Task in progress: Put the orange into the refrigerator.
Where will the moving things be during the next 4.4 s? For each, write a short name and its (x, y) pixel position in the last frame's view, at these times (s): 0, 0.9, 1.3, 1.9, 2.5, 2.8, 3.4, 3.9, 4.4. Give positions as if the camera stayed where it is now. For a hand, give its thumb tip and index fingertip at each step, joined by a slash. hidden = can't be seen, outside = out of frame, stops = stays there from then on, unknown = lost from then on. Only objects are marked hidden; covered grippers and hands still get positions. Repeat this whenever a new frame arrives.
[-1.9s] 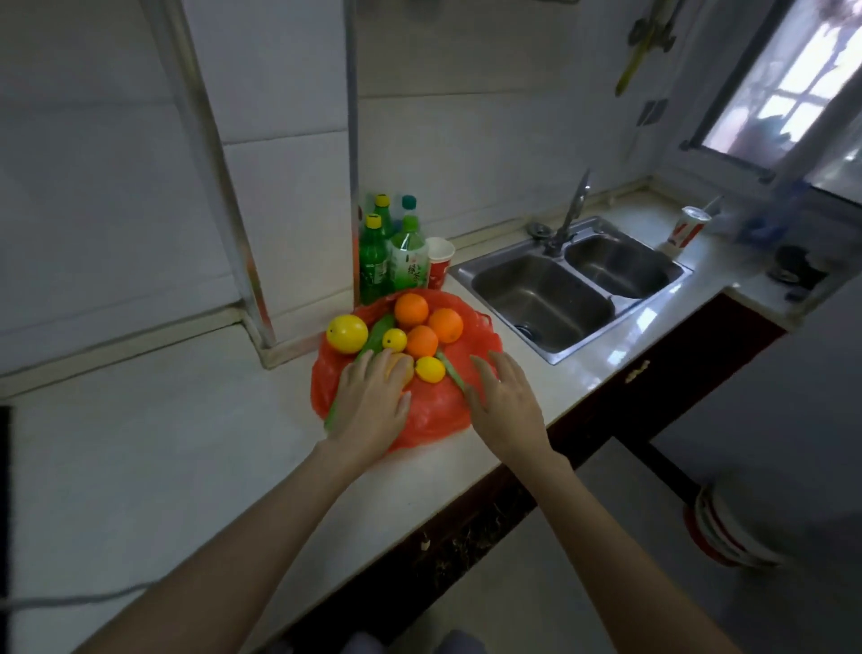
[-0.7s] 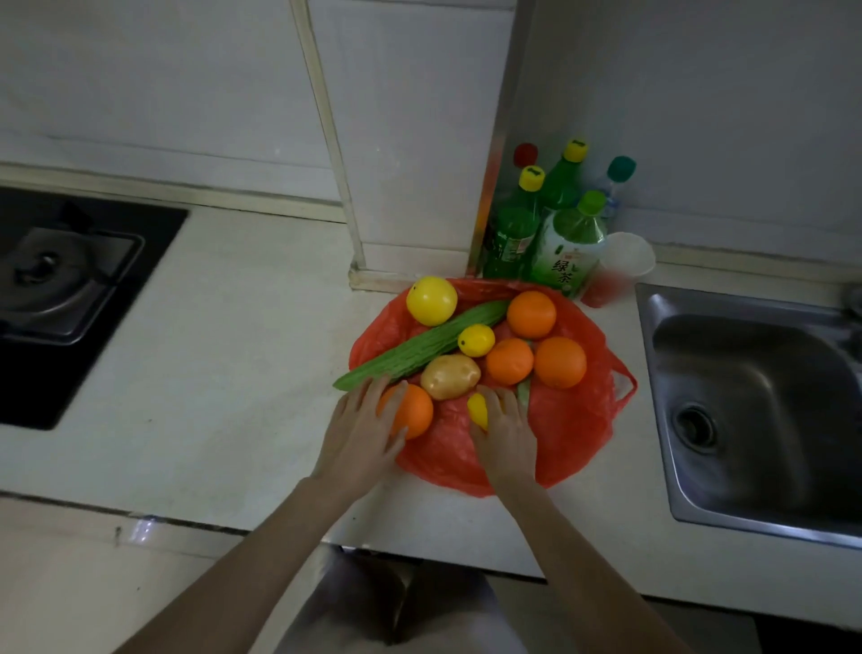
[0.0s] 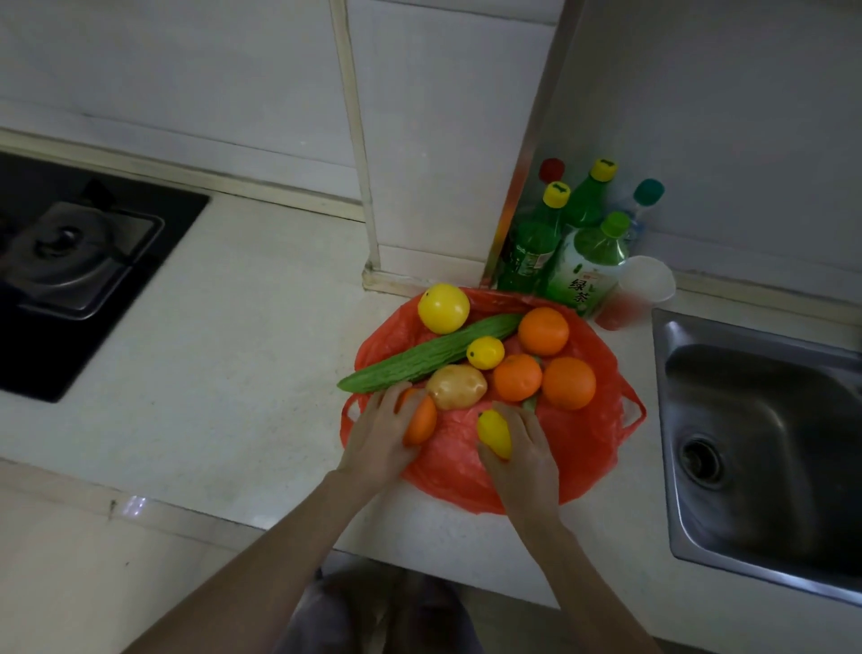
orange: (414, 417) outside outside hidden hidden hidden outside hidden hidden
yellow lemon: (494, 433) outside outside hidden hidden outside outside outside outside
left hand: (415, 452)/(425, 395) outside outside unknown
right hand: (479, 442)/(494, 405) outside outside unknown

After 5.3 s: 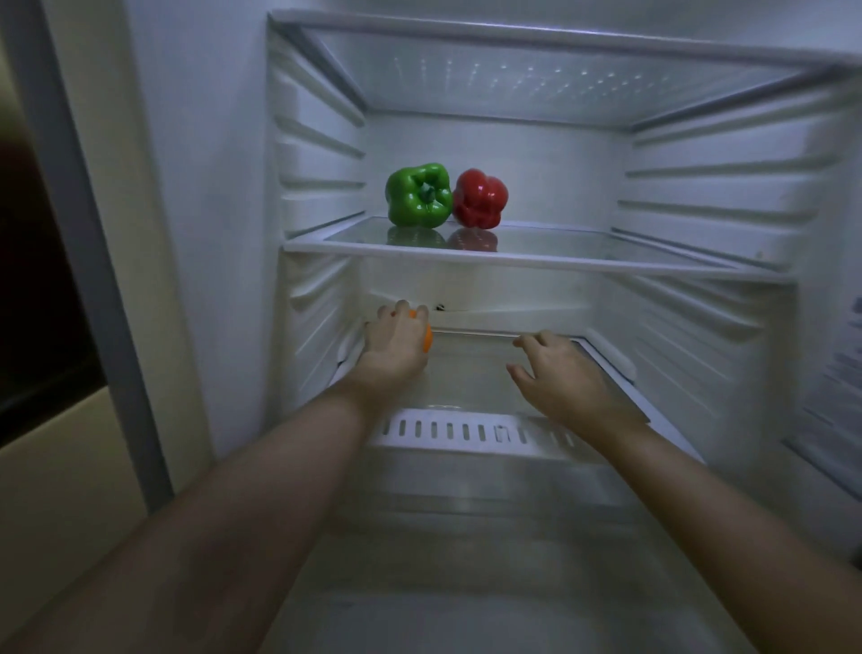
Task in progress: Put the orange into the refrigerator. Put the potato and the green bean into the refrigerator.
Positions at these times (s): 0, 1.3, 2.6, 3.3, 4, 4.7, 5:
orange: (418, 333) (357, 449) hidden hidden hidden hidden hidden
left hand: (420, 351)/(420, 311) outside unknown
right hand: (511, 356)/(517, 336) outside unknown

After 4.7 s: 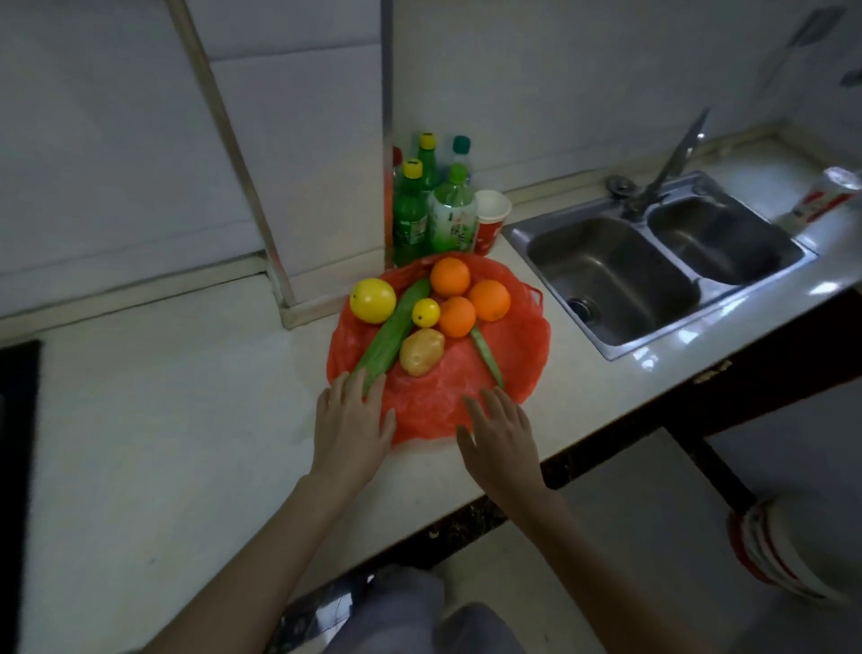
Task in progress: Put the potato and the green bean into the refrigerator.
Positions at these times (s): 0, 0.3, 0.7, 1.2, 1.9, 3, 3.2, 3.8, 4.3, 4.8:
potato: (422, 351) (422, 351) (422, 351) (422, 351) (430, 350) (280, 508) outside hidden hidden hidden
green bean pod: (486, 355) (486, 355) (486, 355) (486, 355) (500, 312) (306, 366) (190, 505) outside hidden hidden
left hand: (391, 409)/(377, 382) (398, 385)/(384, 364) (430, 376)/(412, 359) (432, 402)/(416, 368) (437, 376)/(430, 338) (320, 522)/(258, 499) outside unknown
right hand: (459, 435)/(467, 403) (451, 388)/(454, 367) (470, 363)/(467, 334) (490, 353)/(488, 342) (517, 343)/(518, 323) (368, 393)/(351, 366) (277, 499)/(234, 491) outside unknown

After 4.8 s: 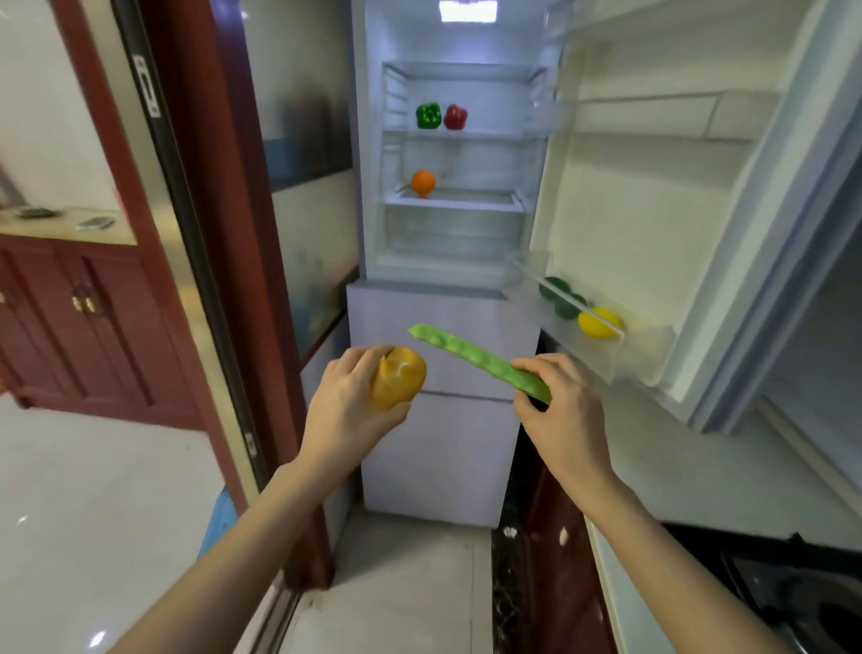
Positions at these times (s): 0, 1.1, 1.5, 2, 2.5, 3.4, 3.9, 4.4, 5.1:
potato: (397, 378) (426, 120) (442, 107) (466, 112) (468, 116) stops
green bean pod: (480, 359) (461, 102) (473, 96) (492, 114) (499, 132) stops
left hand: (405, 404)/(395, 349) (438, 132)/(426, 102) (450, 122)/(441, 91) (466, 121)/(470, 100) (469, 124)/(474, 106) (459, 115)/(455, 111) (422, 166)/(417, 163) (410, 214)/(409, 203) (440, 231)/(446, 216)
right hand: (522, 396)/(515, 366) (476, 117)/(479, 107) (490, 107)/(491, 98) (507, 115)/(503, 110) (494, 124)/(500, 109) (490, 111)/(497, 105) (469, 154)/(469, 149) (460, 214)/(463, 208) (500, 244)/(514, 236)

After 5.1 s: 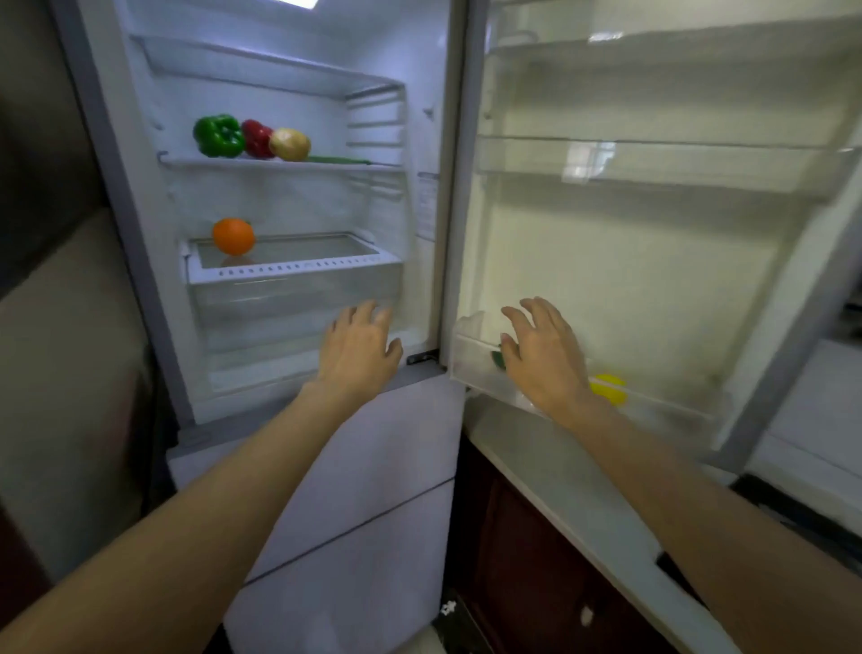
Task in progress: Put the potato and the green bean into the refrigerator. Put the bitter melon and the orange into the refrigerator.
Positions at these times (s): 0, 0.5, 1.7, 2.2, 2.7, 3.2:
left hand: (395, 335)/(387, 305) (704, 379)/(695, 337) unknown
right hand: (511, 338)/(513, 320) (861, 421)/(859, 386) unknown

